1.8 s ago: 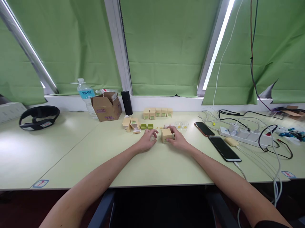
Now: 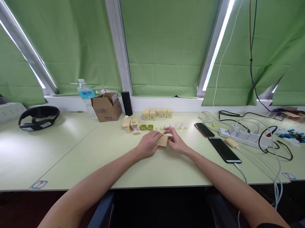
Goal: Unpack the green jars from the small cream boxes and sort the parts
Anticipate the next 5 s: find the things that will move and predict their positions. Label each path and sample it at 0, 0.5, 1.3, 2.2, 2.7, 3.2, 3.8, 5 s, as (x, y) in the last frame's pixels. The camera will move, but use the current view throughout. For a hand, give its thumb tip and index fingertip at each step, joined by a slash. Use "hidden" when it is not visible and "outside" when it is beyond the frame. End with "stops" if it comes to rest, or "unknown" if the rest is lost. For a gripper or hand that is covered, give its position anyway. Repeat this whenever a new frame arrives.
small cream cardboard box: (162, 141) (162, 140) (162, 137) (162, 136) (153, 127) (155, 124) (160, 125) (160, 127)
clear plastic jar cover: hidden hidden hidden hidden (169, 137) (165, 144) stops
left hand: (158, 144)/(163, 137) (157, 144)/(163, 137) (159, 143)/(163, 131) (158, 144)/(165, 130) (150, 133)/(151, 120) (151, 127)/(153, 123) (154, 129)/(157, 122) (157, 139)/(158, 125)
right hand: (167, 142)/(165, 131) (169, 142)/(168, 130) (173, 136)/(167, 136) (168, 133)/(169, 135) (172, 130)/(173, 132) (167, 132)/(165, 130) (163, 127)/(160, 127) (162, 130)/(162, 129)

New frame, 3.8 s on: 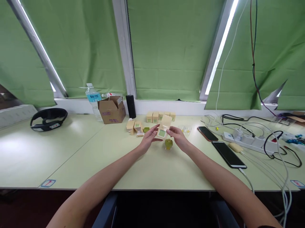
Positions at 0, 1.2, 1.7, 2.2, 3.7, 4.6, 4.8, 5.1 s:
small cream cardboard box: (163, 129) (163, 130) (165, 129) (165, 130) (160, 135) (127, 140) stops
left hand: (157, 132)/(160, 125) (160, 142)/(161, 128) (162, 140)/(162, 126) (163, 137)/(162, 129) (159, 133)/(152, 136) (126, 134)/(119, 136) (129, 124)/(127, 124) (159, 141)/(163, 134)
right hand: (166, 130)/(163, 130) (165, 133)/(165, 132) (168, 130)/(166, 132) (168, 129)/(168, 132) (166, 133)/(165, 132) (170, 130)/(169, 130) (170, 132)/(169, 131) (169, 140)/(167, 136)

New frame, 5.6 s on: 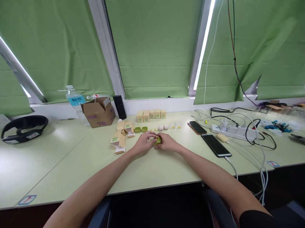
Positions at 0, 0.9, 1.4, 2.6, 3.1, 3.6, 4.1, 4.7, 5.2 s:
green plastic jar base: (158, 140) (147, 132) (148, 133) (149, 136) (152, 135) (152, 135) hidden hidden hidden
clear plastic jar cover: (158, 144) (157, 137) (173, 129) stops
left hand: (157, 140)/(158, 139) (147, 126)/(146, 130) (148, 129)/(147, 131) (151, 136)/(149, 136) (153, 132)/(153, 131) (156, 134)/(158, 130) (154, 133)/(157, 133) (153, 132)/(156, 137) (155, 134)/(158, 132)
right hand: (155, 148)/(156, 140) (157, 141)/(157, 132) (176, 132)/(174, 127) (154, 142)/(153, 139) (156, 138)/(154, 134) (156, 136)/(153, 132) (155, 136)/(152, 132) (155, 135)/(153, 133) (156, 136)/(155, 133)

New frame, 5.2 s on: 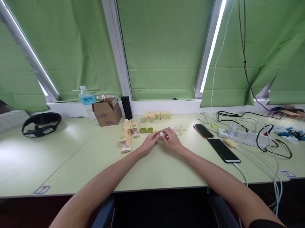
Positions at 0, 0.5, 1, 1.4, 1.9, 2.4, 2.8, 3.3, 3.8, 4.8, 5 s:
green plastic jar base: hidden (158, 137) (158, 136) (158, 136) (158, 135) (159, 135) (160, 131) (161, 131) (161, 134) (161, 136) (160, 138)
pale pink rounded insert: (162, 134) (161, 136) (172, 128) (171, 132) hidden hidden hidden hidden hidden hidden hidden
left hand: (160, 135)/(163, 134) (162, 141)/(162, 137) (160, 141)/(159, 134) (160, 141)/(160, 134) (159, 141)/(159, 132) (161, 140)/(160, 132) (160, 134)/(159, 133) (157, 133)/(158, 131) (157, 135)/(158, 135) (160, 142)/(161, 133) (162, 144)/(162, 135)
right hand: (161, 137)/(160, 134) (161, 138)/(160, 135) (172, 130)/(171, 127) (172, 134)/(171, 131) (164, 139)/(161, 131) (161, 138)/(159, 133) (162, 134)/(161, 129) (162, 133)/(161, 128) (162, 136)/(160, 131) (163, 141)/(160, 135) (163, 142)/(160, 137)

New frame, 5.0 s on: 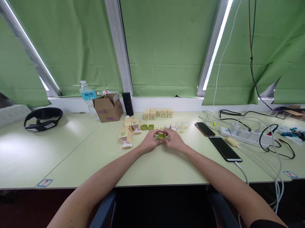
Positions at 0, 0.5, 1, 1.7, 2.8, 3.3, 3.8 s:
green plastic jar base: (161, 136) (162, 138) (160, 137) (151, 133) stops
left hand: (163, 141)/(163, 133) (162, 144)/(164, 137) (159, 142)/(162, 135) (148, 139)/(150, 131) (151, 134)/(153, 133) (157, 141)/(158, 143) (158, 142)/(159, 144)
right hand: (164, 140)/(161, 134) (164, 139)/(162, 139) (165, 133)/(163, 135) (165, 132)/(163, 135) (161, 137)/(163, 139) (172, 120)/(170, 120) (172, 115)/(172, 107)

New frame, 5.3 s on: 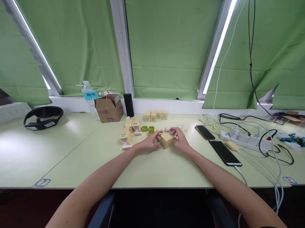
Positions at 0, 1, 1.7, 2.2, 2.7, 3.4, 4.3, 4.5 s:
small cream cardboard box: (166, 140) (163, 136) (161, 132) (161, 134) stops
left hand: (161, 147)/(164, 133) (158, 140)/(163, 133) (155, 137)/(162, 138) (162, 139)/(160, 132) stops
right hand: (174, 140)/(169, 131) (163, 139)/(164, 129) (165, 141)/(169, 129) (170, 132)/(174, 125) (173, 132)/(172, 125) (173, 136)/(165, 135) (171, 137)/(168, 141) (168, 134)/(166, 137)

